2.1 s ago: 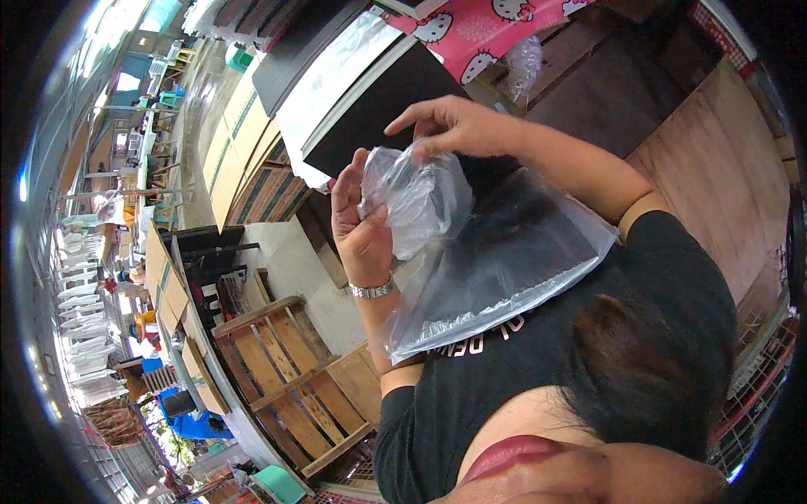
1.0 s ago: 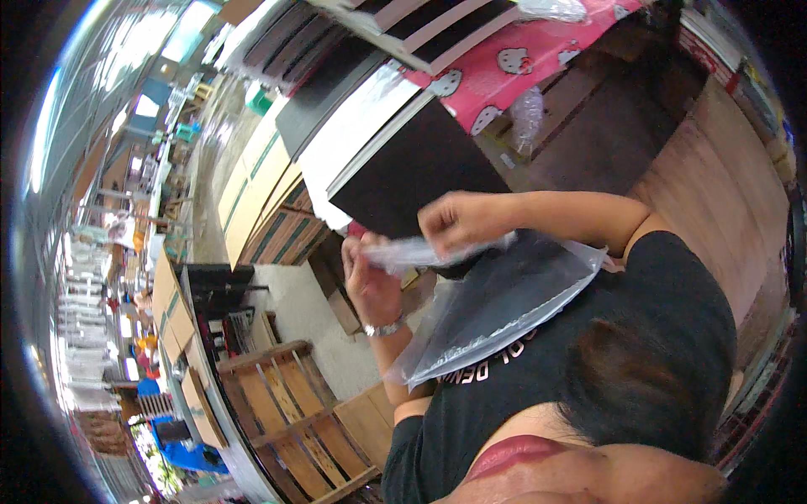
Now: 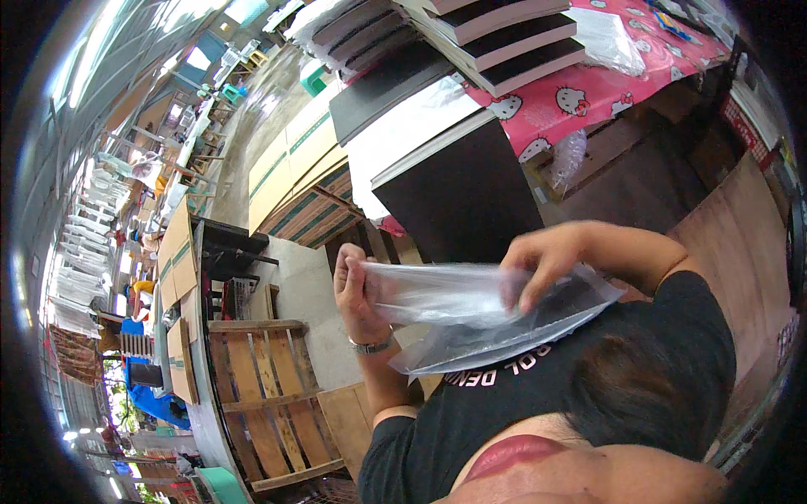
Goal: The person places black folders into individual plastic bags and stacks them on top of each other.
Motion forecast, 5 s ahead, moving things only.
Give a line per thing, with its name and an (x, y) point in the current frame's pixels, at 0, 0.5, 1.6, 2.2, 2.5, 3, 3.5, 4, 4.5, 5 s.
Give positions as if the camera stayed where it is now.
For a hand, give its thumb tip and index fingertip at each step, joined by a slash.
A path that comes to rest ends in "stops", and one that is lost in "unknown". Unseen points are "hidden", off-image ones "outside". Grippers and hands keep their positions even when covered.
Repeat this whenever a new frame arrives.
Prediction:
black and white folder: (460, 199) (460, 199) (460, 199) (485, 237) (503, 302) (522, 316) stops
clear plastic bag: (441, 292) (507, 263) (478, 215) (474, 218) (504, 302) (522, 316) stops
clear plastic bag: hidden hidden hidden hidden hidden (409, 133) (416, 120) (463, 236) (475, 204) (456, 189)
left hand: (364, 254)/(375, 263) (438, 322)/(450, 305) (389, 279)/(403, 259) (374, 249)/(384, 250) (430, 313)/(435, 317) (365, 226)/(356, 221) (388, 148)/(382, 157) (421, 207)/(424, 194) (433, 193)/(430, 190) (433, 197)/(417, 192)
right hand: (524, 300)/(506, 295) (552, 213)/(540, 224) (524, 171)/(506, 155) (536, 176)/(527, 170) (572, 251)/(557, 241) (552, 224)/(548, 216) (480, 191)/(475, 142) (457, 184)/(449, 172) (486, 139)/(478, 122) (469, 146)/(471, 154)

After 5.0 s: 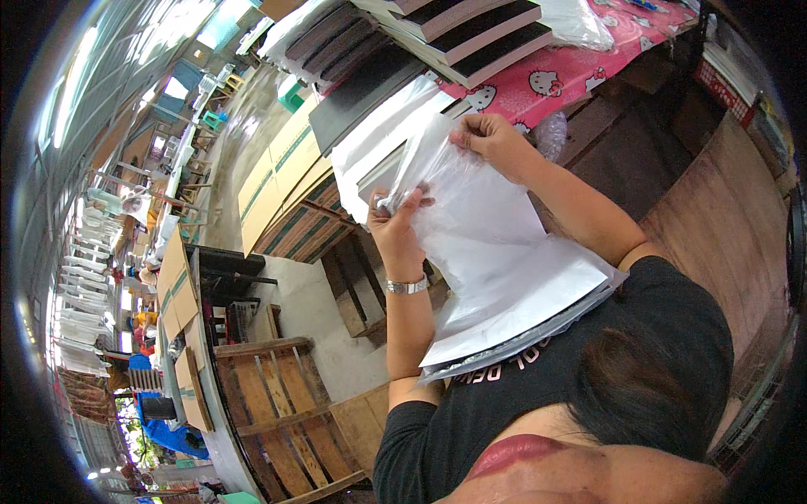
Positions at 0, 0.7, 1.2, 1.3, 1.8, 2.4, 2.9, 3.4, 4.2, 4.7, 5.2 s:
black and white folder: (460, 202) (460, 202) (460, 202) (460, 202) (460, 202) (464, 201) (480, 245) (517, 305) (524, 304) stops
clear plastic bag: (441, 183) (444, 271) (473, 243) (503, 232) (437, 253) (431, 196) (479, 249) (517, 306) (524, 304) stops
clear plastic bag: hidden hidden hidden hidden hidden hidden hidden (377, 135) (438, 255) (446, 225) (468, 265)
left hand: (420, 192)/(402, 189) (391, 272)/(396, 263) (417, 309)/(424, 286) (448, 300)/(447, 286) (376, 272)/(380, 259) (353, 213)/(349, 201) (388, 299)/(392, 304) (441, 296)/(442, 289) (435, 242)/(392, 172) (426, 206)/(400, 179) (423, 241)/(428, 249)
right hand: (449, 138)/(452, 146) (486, 216)/(489, 229) (519, 169)/(516, 180) (508, 151)/(503, 163) (513, 214)/(509, 218) (476, 130)/(461, 102) (549, 190)/(530, 171) (542, 222)/(539, 216) (462, 229)/(433, 166) (446, 171)/(447, 171) (501, 276)/(492, 271)

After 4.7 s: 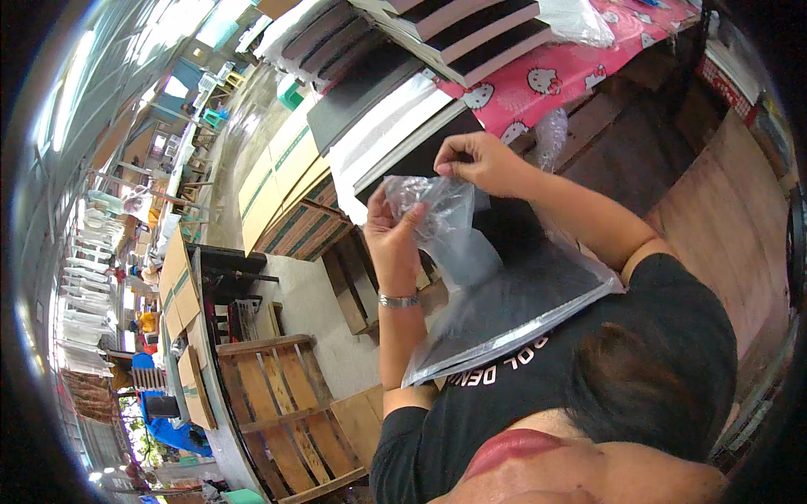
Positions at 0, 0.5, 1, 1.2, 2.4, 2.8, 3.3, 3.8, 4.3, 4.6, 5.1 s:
black and white folder: (460, 189) (460, 189) (460, 189) (460, 189) (451, 211) (450, 235) (504, 288) (559, 239) stops
black and white folder: hidden hidden hidden hidden hidden (450, 201) (450, 201) (450, 201) (450, 201) (452, 202) (494, 181)
clear plastic bag: (444, 224) (465, 267) (498, 255) (431, 298) (419, 173) (454, 230) (504, 288) (559, 239) stops
clear plastic bag: hidden hidden hidden hidden hidden hidden hidden (379, 130) (379, 130) (374, 131) (354, 123)
left hand: (423, 207)/(397, 180) (420, 243)/(425, 250) (444, 312)/(450, 293) (358, 317)/(369, 292) (358, 212)/(352, 201) (383, 270)/(374, 260) (467, 292)/(472, 296) (353, 195)/(352, 190) (372, 208)/(370, 193) (358, 191)/(356, 187) (304, 119)/(304, 120)
right hand: (443, 171)/(444, 171) (498, 278)/(489, 273) (499, 161)/(492, 184) (511, 252)/(512, 251) (480, 132)/(460, 102) (520, 180)/(506, 162) (557, 234)/(548, 228) (512, 191)/(509, 184) (471, 184)/(463, 165) (434, 139)/(438, 107) (471, 111)/(455, 61)

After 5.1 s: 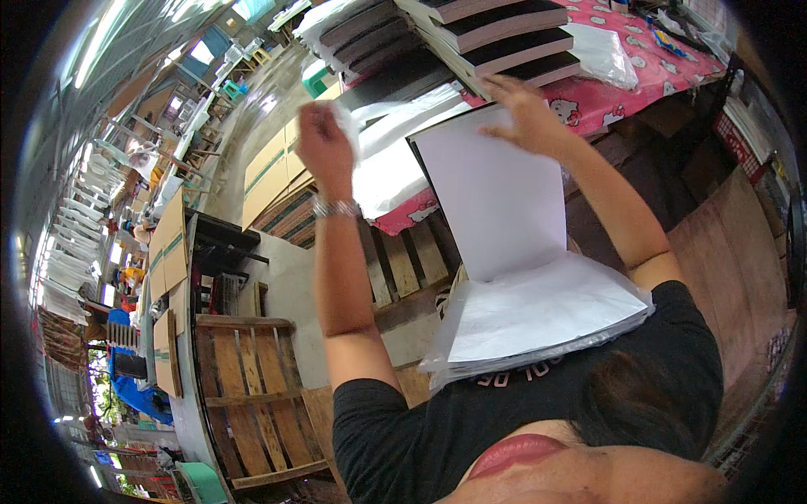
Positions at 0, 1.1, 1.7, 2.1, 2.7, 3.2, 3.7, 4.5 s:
black and white folder: (498, 195) (503, 123) (503, 123) (503, 123) (503, 123) (503, 123) (517, 153) (507, 228)
clear plastic bag: (378, 120) (507, 150) (544, 162) (500, 176) (468, 218) (528, 165) (497, 137) (505, 230)
left hand: (329, 107)/(329, 109) (466, 179)/(458, 168) (500, 150)/(500, 153) (431, 200)/(436, 196) (401, 229)/(418, 213) (451, 249)/(457, 242) (407, 179)/(385, 154) (446, 249)/(457, 250)
right hand: (486, 128)/(479, 78) (469, 137)/(477, 152) (530, 111)/(530, 118) (522, 139)/(513, 156) (540, 221)/(543, 224) (562, 109)/(546, 109) (545, 118)/(529, 90) (575, 201)/(564, 199)

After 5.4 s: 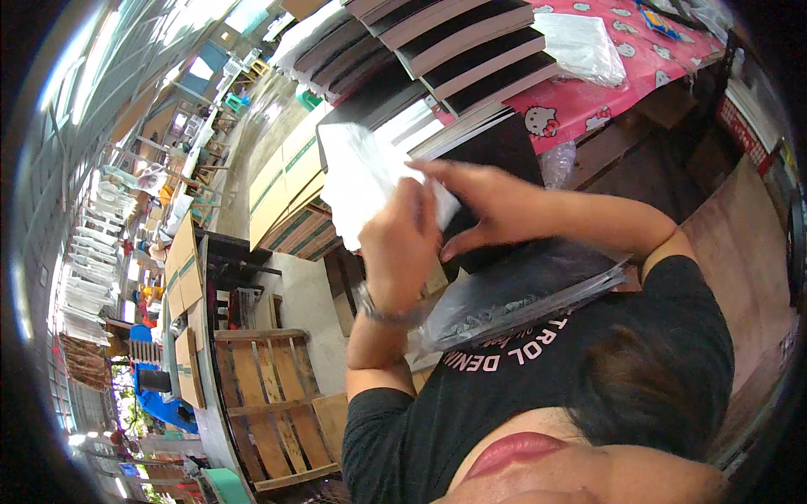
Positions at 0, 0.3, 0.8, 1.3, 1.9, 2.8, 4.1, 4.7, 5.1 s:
black and white folder: (498, 157) (498, 157) (498, 157) (498, 157) (498, 157) (498, 157) (488, 226) (516, 291) (519, 292)
clear plastic bag: (372, 176) (436, 222) (467, 205) (477, 197) (460, 229) (518, 221) (484, 236) (515, 292) (519, 293)
left hand: (426, 190)/(417, 195) (330, 209)/(376, 180) (432, 171)/(431, 161) (431, 168)/(417, 157) (399, 209)/(417, 204) (448, 296)/(455, 283) (392, 260)/(398, 262) (478, 283)/(479, 276) (452, 283)/(450, 272)
right hand: (450, 229)/(422, 170) (467, 199)/(448, 196) (472, 154)/(465, 135) (461, 128)/(466, 141) (484, 246)/(482, 245) (546, 154)/(540, 171) (556, 183)/(546, 177) (544, 236)/(538, 220) (555, 231)/(554, 212)

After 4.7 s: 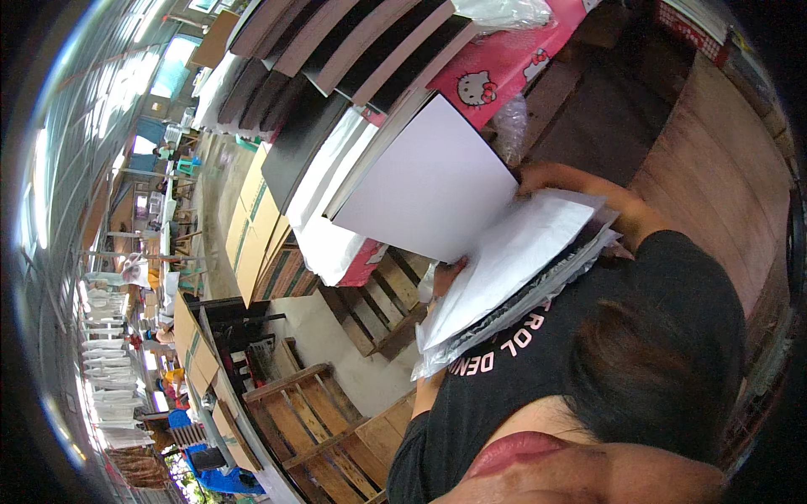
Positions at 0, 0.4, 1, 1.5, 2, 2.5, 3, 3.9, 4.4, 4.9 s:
black and white folder: (429, 183) (429, 183) (429, 183) (429, 183) (429, 183) (429, 183) (429, 183) (479, 198) (498, 267) (516, 275)
clear plastic bag: (325, 195) (325, 195) (378, 255) (423, 220) (461, 242) (427, 268) (486, 189) (466, 199) (497, 267) (516, 275)
clear plastic bag: hidden hidden hidden hidden hidden hidden hidden (333, 187) (333, 187) (326, 212)
left hand: (470, 268)/(469, 260) (445, 277)/(440, 266) (390, 254)/(361, 219) (394, 211)/(364, 192) (368, 295)/(379, 285) (377, 299)/(372, 273) (412, 293)/(422, 276) (353, 267)/(354, 252) (442, 271)/(442, 272) (313, 240)/(313, 241)
right hand: (521, 200)/(510, 186) (529, 193)/(522, 174) (432, 245)/(394, 209) (394, 157)/(402, 156) (458, 177)/(455, 191) (492, 207)/(487, 208) (498, 114)/(485, 118) (513, 140)/(499, 126) (540, 191)/(533, 187) (493, 138)/(486, 135)

